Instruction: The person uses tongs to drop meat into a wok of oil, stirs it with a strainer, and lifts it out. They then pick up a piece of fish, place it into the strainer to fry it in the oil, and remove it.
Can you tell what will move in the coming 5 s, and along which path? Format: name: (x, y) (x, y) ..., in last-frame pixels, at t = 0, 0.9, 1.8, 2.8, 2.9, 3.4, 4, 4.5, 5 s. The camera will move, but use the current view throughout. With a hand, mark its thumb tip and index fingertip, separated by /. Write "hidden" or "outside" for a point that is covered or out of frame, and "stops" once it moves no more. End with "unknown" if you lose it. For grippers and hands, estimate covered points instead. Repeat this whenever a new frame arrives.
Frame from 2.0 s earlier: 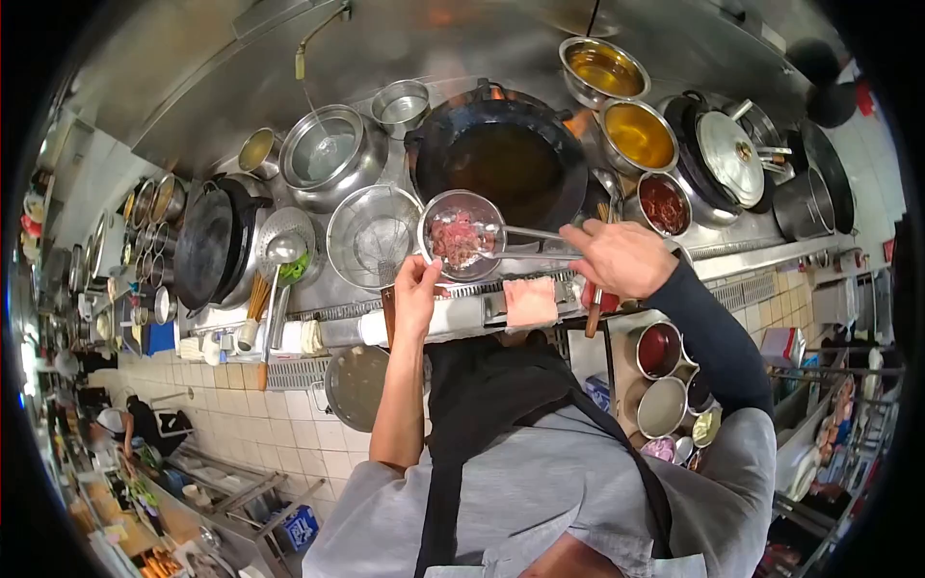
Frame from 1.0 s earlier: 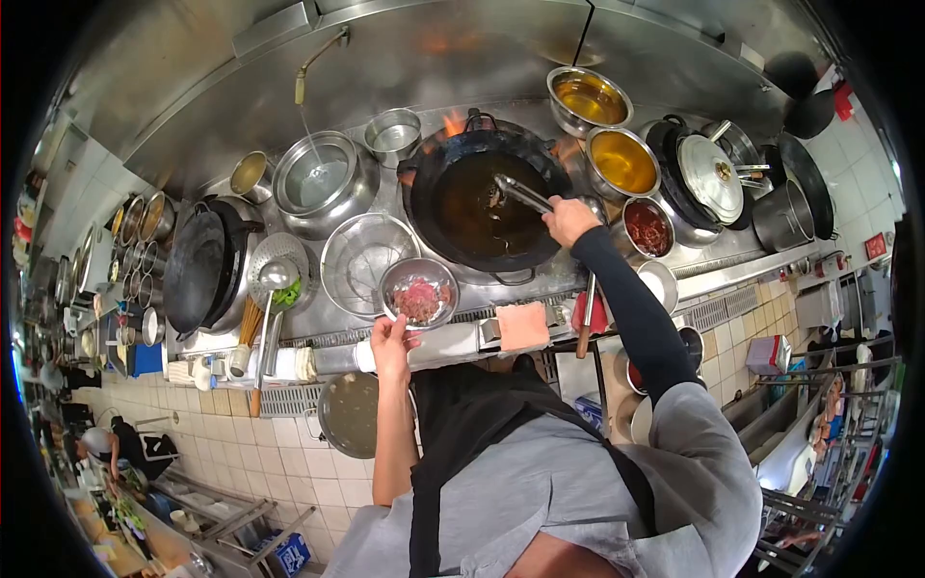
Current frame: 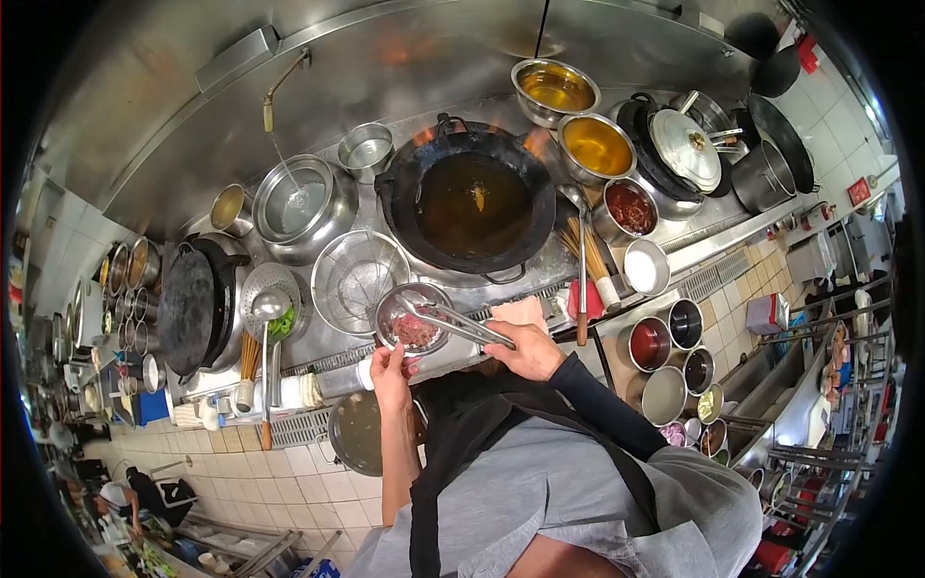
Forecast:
metal tongs: (462, 324) (462, 326) (459, 318) (455, 328) (455, 327) (456, 329) (460, 327) (484, 250) (487, 244)
right hand: (490, 349)/(490, 328) (486, 351)/(487, 332) (489, 346)/(490, 325) (485, 357)/(487, 334) (485, 356)/(487, 335) (486, 356)/(486, 336) (490, 355)/(490, 333) (504, 285)/(511, 266) (505, 277)/(513, 259)

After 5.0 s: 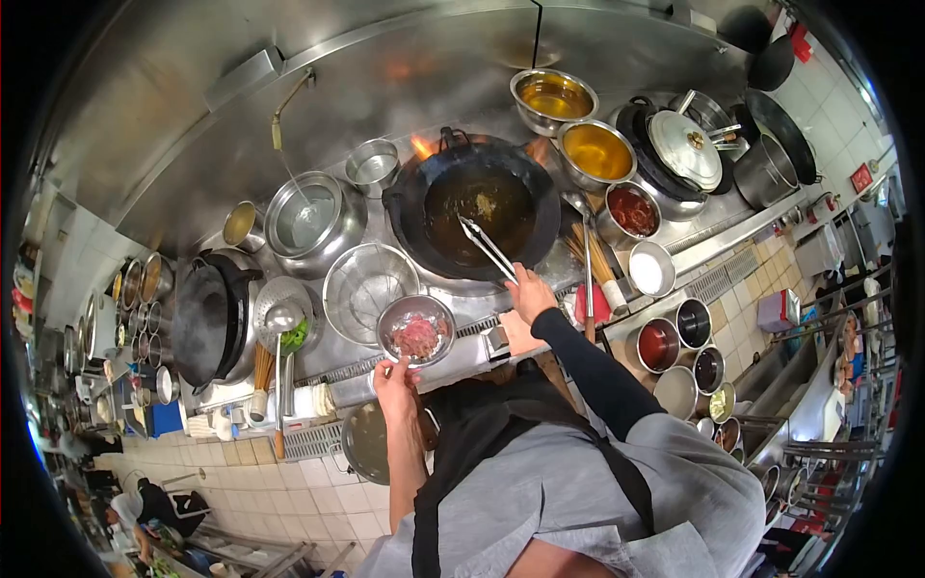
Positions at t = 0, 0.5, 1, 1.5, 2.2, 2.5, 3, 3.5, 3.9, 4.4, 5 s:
small steel bowl: (415, 331) (417, 324) (417, 328) (417, 337) (421, 332) (416, 326) (420, 309) (419, 303) (415, 302) (407, 313) (412, 306)
metal tongs: (491, 251) (491, 249) (494, 252) (495, 251) (494, 249) (484, 251) (474, 301) (472, 297) (493, 254) (485, 209) (470, 290)
pile of meat pieces: (415, 338) (417, 331) (418, 335) (417, 344) (422, 339) (416, 332) (415, 312) (414, 308) (413, 308) (405, 318) (410, 311)
left hand: (403, 358)/(397, 362) (404, 353)/(397, 356) (406, 357)/(399, 361) (406, 364)/(399, 369) (410, 362)/(404, 367) (405, 356)/(399, 361) (409, 336)/(405, 341) (409, 329)/(404, 335) (404, 326)/(399, 332) (396, 339)/(391, 343) (402, 332)/(396, 335)
right hand: (510, 283)/(517, 265) (513, 283)/(519, 264) (515, 288)/(521, 267) (515, 285)/(521, 267) (515, 285)/(521, 267) (515, 288)/(517, 266) (517, 310)/(506, 288) (511, 304)/(506, 289) (537, 267)/(530, 246) (518, 231)/(524, 218) (515, 293)/(506, 275)

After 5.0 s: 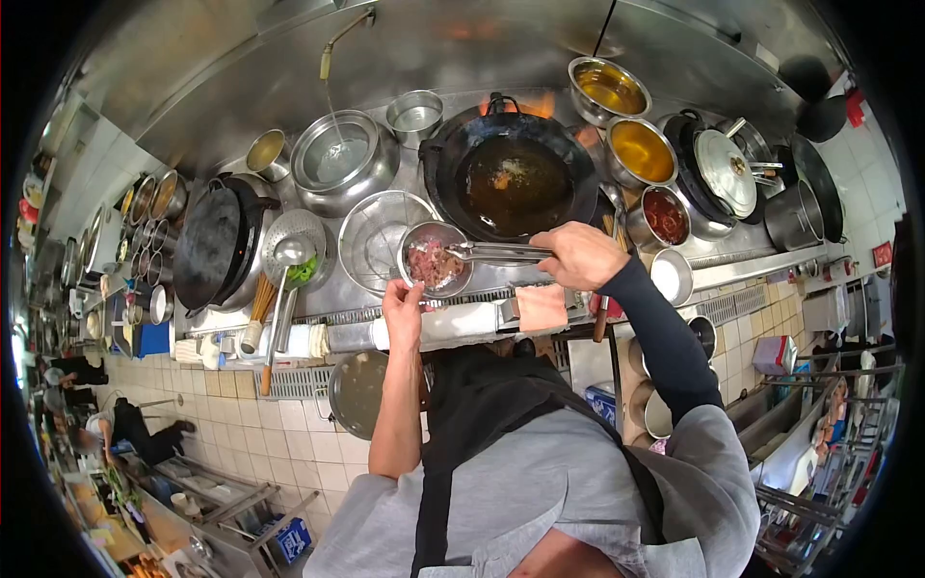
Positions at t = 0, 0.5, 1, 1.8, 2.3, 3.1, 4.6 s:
small steel bowl: (435, 260) (444, 242) (455, 224) (466, 212) (469, 213) (475, 212) (448, 223)
metal tongs: (504, 253) (536, 221) (533, 213) (542, 197) (555, 189) (556, 195) (544, 190)
pile of meat pieces: (432, 264) (441, 246) (452, 227) (462, 217) (466, 219) (475, 215) (442, 227)
left hand: (419, 284)/(413, 286) (428, 265)/(421, 268) (437, 245)/(429, 250) (448, 229)/(442, 234) (452, 233)/(444, 236) (457, 229)/(450, 234) (432, 241)/(423, 245)
right hand: (550, 265)/(543, 246) (587, 242)/(579, 215) (579, 231)/(570, 206) (586, 220)/(581, 197) (605, 213)/(599, 188) (604, 214)/(598, 192) (574, 203)/(574, 195)

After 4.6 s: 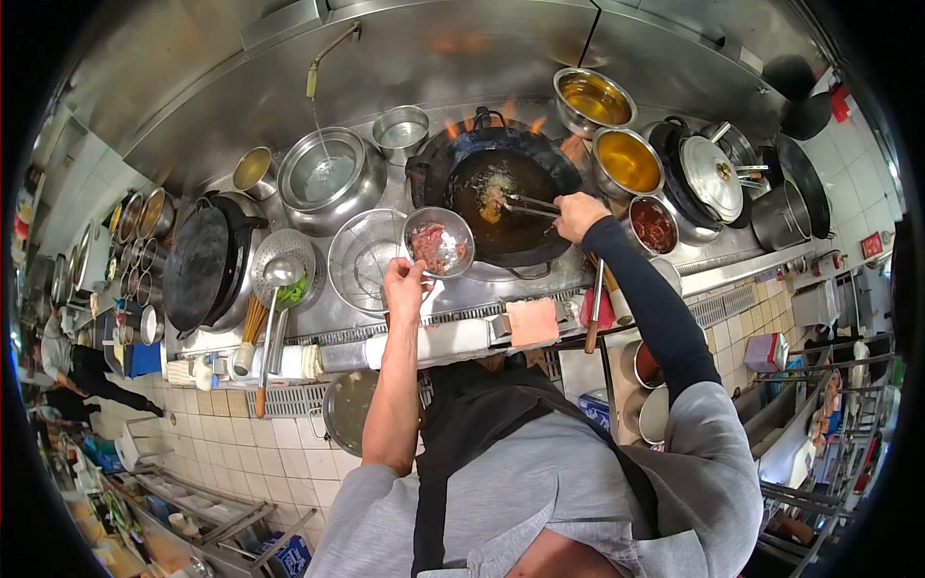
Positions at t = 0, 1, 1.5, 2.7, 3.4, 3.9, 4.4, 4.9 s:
small steel bowl: (438, 243) (449, 239) (438, 250) (453, 260) (441, 256) (430, 264) stops
metal tongs: (533, 207) (533, 224) (550, 200) (498, 270) (530, 236) (512, 227) (515, 234) (496, 231)
pile of meat pieces: (432, 247) (446, 245) (435, 257) (446, 269) (440, 261) (429, 266) stops
left hand: (423, 262)/(414, 265) (431, 257)/(422, 263) (422, 267)/(415, 273) (432, 285)/(425, 289) (426, 278)/(419, 282) (415, 284)/(408, 288) stops
right hand: (563, 219)/(563, 211) (577, 239)/(570, 219) (584, 213)/(580, 202) (538, 284)/(533, 267) (573, 257)/(568, 235) (546, 247)/(552, 234) (555, 251)/(552, 238) (534, 246)/(538, 236)

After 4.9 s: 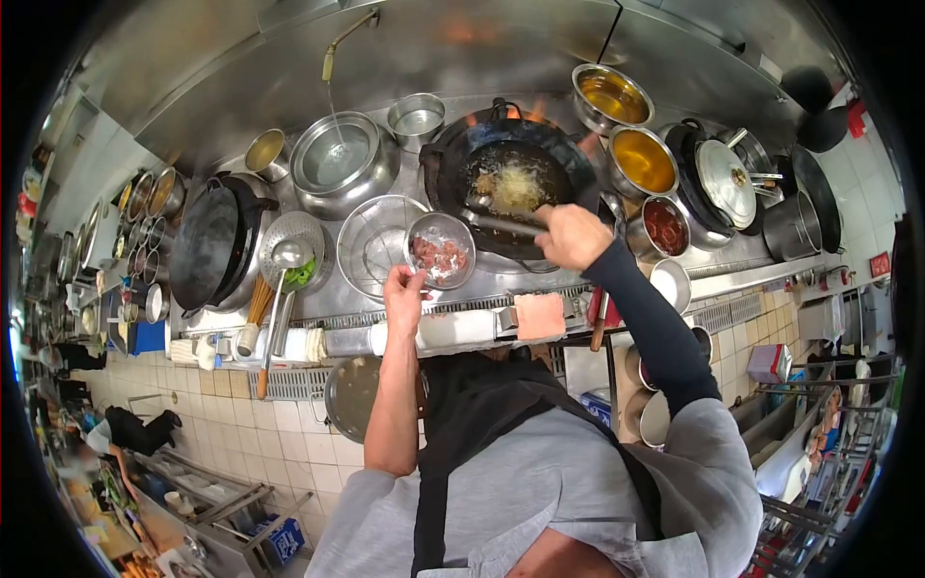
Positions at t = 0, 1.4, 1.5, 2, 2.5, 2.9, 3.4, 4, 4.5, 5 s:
metal tongs: (509, 223) (498, 250) (498, 256) (544, 210) (520, 238) (509, 242) (511, 255) (548, 206) (491, 253) (499, 249)
pile of meat pieces: (437, 256) (438, 250) (439, 249) (424, 258) (423, 246) (435, 241) (443, 251) (434, 251) (515, 186) (515, 186)
right hand: (546, 239)/(551, 230) (545, 260)/(546, 254) (541, 264)/(542, 257) (571, 225)/(573, 218) (559, 252)/(557, 234) (551, 261)/(549, 243) (550, 272)/(547, 249) (573, 232)/(579, 222) (530, 275)/(532, 259) (534, 271)/(534, 254)

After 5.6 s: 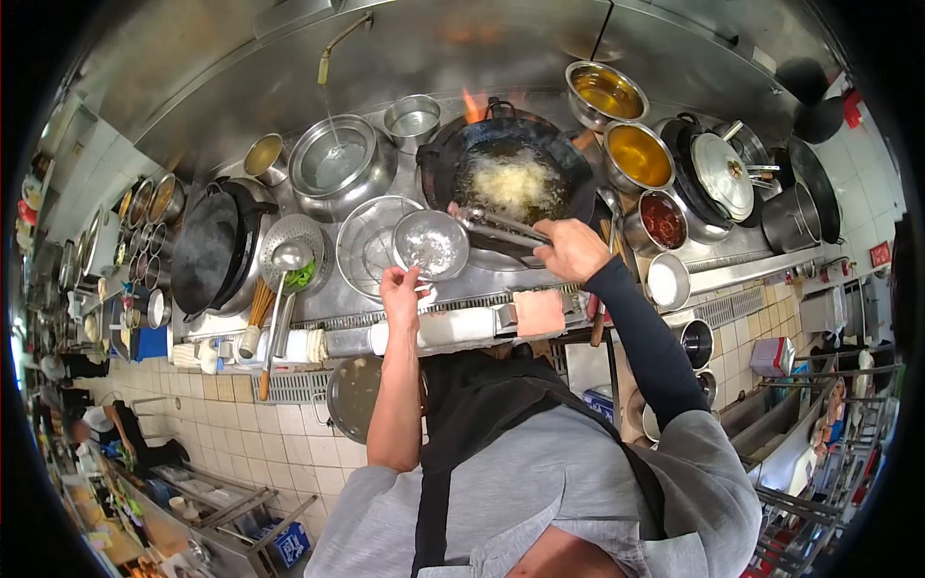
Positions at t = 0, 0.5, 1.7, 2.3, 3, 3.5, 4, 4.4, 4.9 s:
small steel bowl: (429, 246) (415, 271) (569, 353) (604, 567) hidden hidden hidden hidden hidden
metal tongs: (506, 230) (540, 173) (582, 294) stops
left hand: (415, 268)/(408, 274) (398, 297)/(391, 302) (537, 357)/(532, 354) (604, 558)/(604, 552) (525, 447)/(520, 448) (387, 487)/(379, 487) (406, 492)/(407, 492) (415, 486)/(416, 488) (440, 515)/(441, 516)
right hand: (543, 252)/(544, 234) (562, 199)/(564, 201) (596, 403)/(598, 395) (558, 502)/(562, 496) (535, 476)/(537, 469) (474, 413)/(476, 411) (504, 375)/(503, 381) (425, 369)/(428, 370) (417, 362)/(419, 364)

